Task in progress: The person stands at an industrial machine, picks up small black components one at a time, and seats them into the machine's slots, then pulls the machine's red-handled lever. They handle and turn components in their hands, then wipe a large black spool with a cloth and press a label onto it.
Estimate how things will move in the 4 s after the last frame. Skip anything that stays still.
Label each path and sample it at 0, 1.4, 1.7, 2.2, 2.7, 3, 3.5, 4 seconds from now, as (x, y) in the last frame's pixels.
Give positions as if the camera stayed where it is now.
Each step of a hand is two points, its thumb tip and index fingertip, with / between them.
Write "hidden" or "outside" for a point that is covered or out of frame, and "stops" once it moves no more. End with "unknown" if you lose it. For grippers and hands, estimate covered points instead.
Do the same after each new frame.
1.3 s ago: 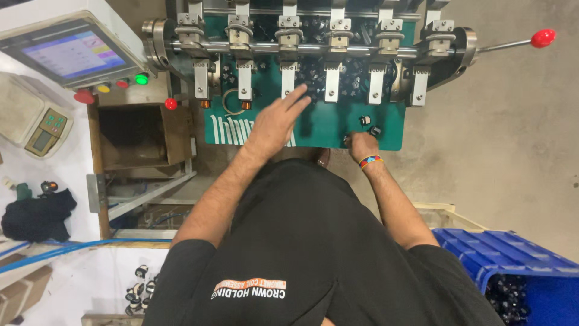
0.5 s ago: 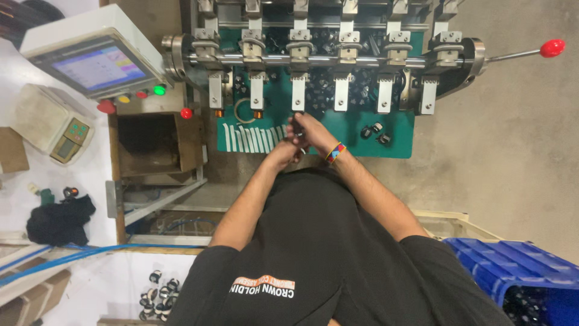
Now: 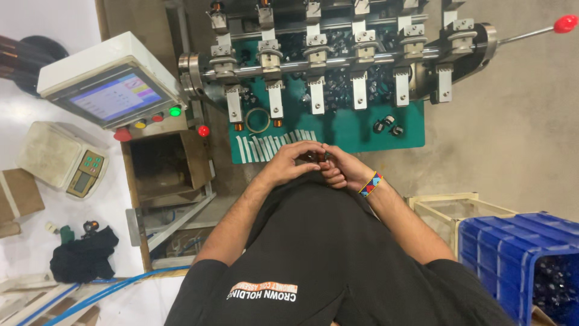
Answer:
copper-wound black coil: (320, 157) (309, 155) (294, 157) (321, 153) (351, 146) (365, 152) (368, 147) (368, 139)
white tape strip: (313, 136) (313, 136) (314, 143) (329, 168) (345, 147) (356, 153) (364, 147) hidden
left hand: (316, 167)/(321, 150) (308, 162)/(300, 148) (298, 165)/(290, 149) (320, 159)/(323, 141) (337, 150)/(341, 140) (352, 152)/(355, 138) (357, 159)/(340, 120) (295, 118)/(278, 109)
right hand: (326, 143)/(330, 165) (326, 137)/(325, 126) (308, 135)/(309, 132) (328, 150)/(328, 136) (361, 145)/(359, 144) (373, 135)/(369, 130) (369, 158)/(365, 137) (363, 138)/(363, 136)

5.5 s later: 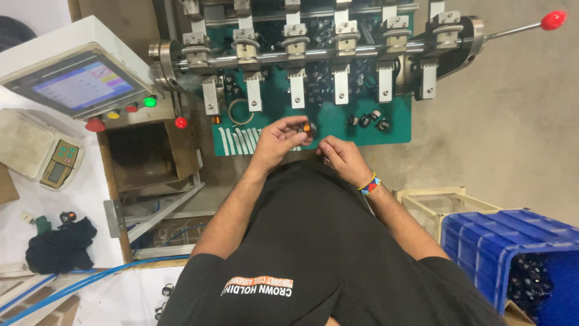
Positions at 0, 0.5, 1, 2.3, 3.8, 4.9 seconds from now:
copper-wound black coil: (308, 128) (335, 132) (280, 144) (263, 141) (287, 148) (310, 147)
white tape strip: (295, 132) (295, 132) (295, 132) (295, 132) (297, 160) (314, 148)
left hand: (302, 135)/(305, 119) (332, 138)/(330, 125) (281, 151)/(275, 138) (259, 147)/(259, 134) (285, 155)/(286, 139) (310, 160)/(307, 120)
right hand: (322, 144)/(320, 152) (337, 153)/(336, 156) (318, 124)/(318, 119) unknown

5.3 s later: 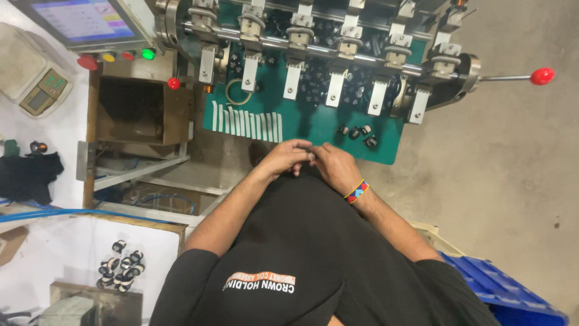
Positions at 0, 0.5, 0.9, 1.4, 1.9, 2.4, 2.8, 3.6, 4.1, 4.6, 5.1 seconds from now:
copper-wound black coil: (310, 156) (342, 129) (347, 128) stops
copper-wound black coil: (208, 89) (208, 89) (208, 89) (221, 125) (269, 129) (314, 154) (319, 129) (235, 124) (252, 123) (267, 129) (312, 147)
white tape strip: (280, 128) (280, 128) (280, 128) (280, 128) (280, 128) (280, 128) (280, 128) (269, 122) (267, 139) (275, 132) (314, 149)
left hand: (310, 154)/(309, 139) (208, 64)/(202, 57) (212, 91)/(214, 91) (212, 132)/(210, 117) (272, 141)/(277, 124) (307, 156)/(314, 144) (304, 134)/(310, 125) (245, 136)/(241, 118) (258, 135)/(263, 117) (263, 130)/(277, 128) (307, 156)/(316, 117)
right hand: (314, 162)/(313, 149) (331, 131)/(334, 123) (236, 113)/(239, 103) (235, 121)/(237, 138) (288, 128)/(282, 147) (329, 140)/(327, 141) (309, 157)/(305, 162) (265, 127)/(266, 123) (267, 138)/(274, 129) (281, 132)/(283, 128) (319, 143)/(319, 139)

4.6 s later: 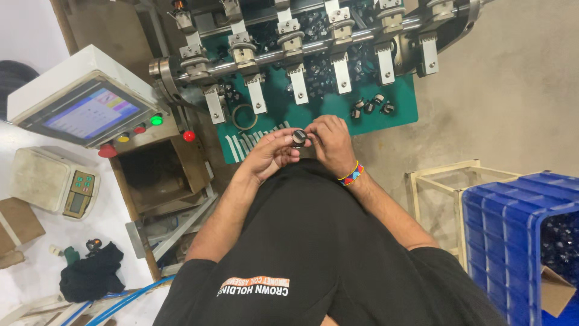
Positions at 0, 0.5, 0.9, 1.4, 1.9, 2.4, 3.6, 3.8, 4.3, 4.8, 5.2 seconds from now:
copper-wound black coil: (299, 137) (340, 136) (355, 140) hidden hidden hidden hidden hidden hidden hidden hidden
white tape strip: (301, 137) (343, 136) (354, 139) hidden hidden hidden hidden hidden hidden hidden hidden
handful of black bobbins: hidden hidden hidden hidden hidden hidden (337, 129) (355, 131) (351, 132) (354, 123) (367, 117)
black plastic bobbin: hidden hidden hidden hidden hidden hidden hidden (382, 113) (429, 83) stops
left hand: (291, 140)/(301, 132) (340, 146)/(335, 106) (352, 137)/(345, 129) (329, 104)/(308, 65) (319, 87)/(311, 66) (312, 87)/(313, 75) (344, 109)/(352, 116) (360, 110)/(368, 116) (360, 124)/(355, 113) (365, 122)/(359, 108) (373, 121)/(372, 101)
right hand: (309, 134)/(310, 130) (347, 129)/(345, 125) (365, 144)/(364, 132) (373, 133)/(376, 130) (375, 165)/(374, 166) (367, 167)/(365, 166) (354, 124)/(359, 106) (369, 125)/(368, 112) (414, 87)/(406, 87) (407, 90)/(398, 93) (376, 105)/(362, 107)

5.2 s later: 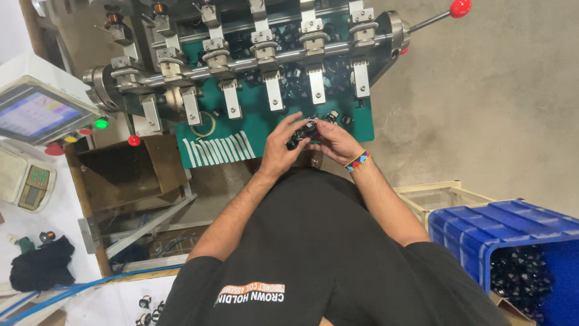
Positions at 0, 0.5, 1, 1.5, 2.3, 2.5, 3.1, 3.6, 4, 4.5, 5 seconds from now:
handful of black bobbins: (300, 136) (287, 139) (276, 138) (279, 148) (251, 149) (253, 142) (244, 140) (228, 173) (225, 158) (213, 170) (212, 167)
black plastic bobbin: (313, 125) (306, 127) (319, 108) stops
black plastic bobbin: hidden hidden hidden (280, 133) (279, 115) stops
black plastic bobbin: hidden hidden hidden hidden hidden hidden (244, 135) (239, 124) stops
left hand: (307, 140)/(305, 121) (297, 138)/(294, 121) (283, 137)/(282, 126) (277, 130)/(280, 131) (257, 150)/(251, 132) (256, 148)/(252, 130) (248, 150)/(241, 131) (227, 154)/(235, 149) (220, 144)/(225, 140) (215, 152)/(221, 153) (216, 154)/(219, 152)
right hand: (320, 123)/(307, 124) (315, 128)/(308, 129) (324, 109)/(317, 112) (288, 142)/(285, 128) (288, 114)/(286, 117) (287, 117)/(283, 120) (257, 139)/(255, 134) (257, 120)/(251, 125) (251, 127)/(248, 129) (253, 138)/(258, 134) (260, 110)/(270, 108)

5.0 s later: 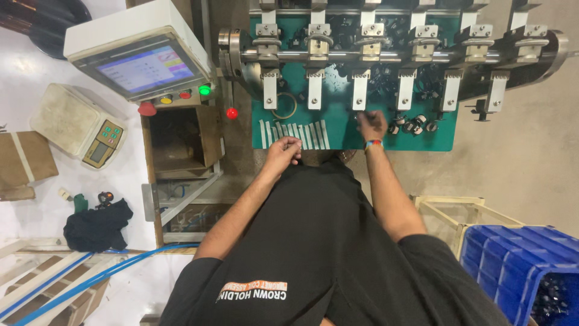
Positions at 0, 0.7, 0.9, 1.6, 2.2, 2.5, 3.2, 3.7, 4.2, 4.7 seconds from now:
handful of black bobbins: (295, 152) (292, 143) (291, 140) hidden hidden hidden hidden hidden hidden hidden
black plastic bobbin: hidden (316, 124) (317, 115) stops
black plastic bobbin: hidden hidden hidden (288, 131) (281, 124) (271, 115) (271, 113) (271, 115) (305, 113) (305, 113)
left hand: (304, 141)/(304, 138) (305, 134)/(300, 114) (293, 135)/(297, 127) (280, 123)/(282, 117) (264, 129)/(272, 133) (261, 125)/(271, 127) (266, 112)/(275, 110) (263, 107)/(272, 110) (296, 154)/(288, 159) (300, 199)/(293, 213)
right hand: (354, 102)/(365, 102) (322, 123)/(314, 125) (321, 114)/(314, 118) (288, 138)/(288, 124) (286, 128)/(285, 126) (279, 115)/(276, 114) (275, 120)/(275, 115) (365, 141)/(373, 123) (399, 129)/(402, 111) (413, 130)/(415, 112)

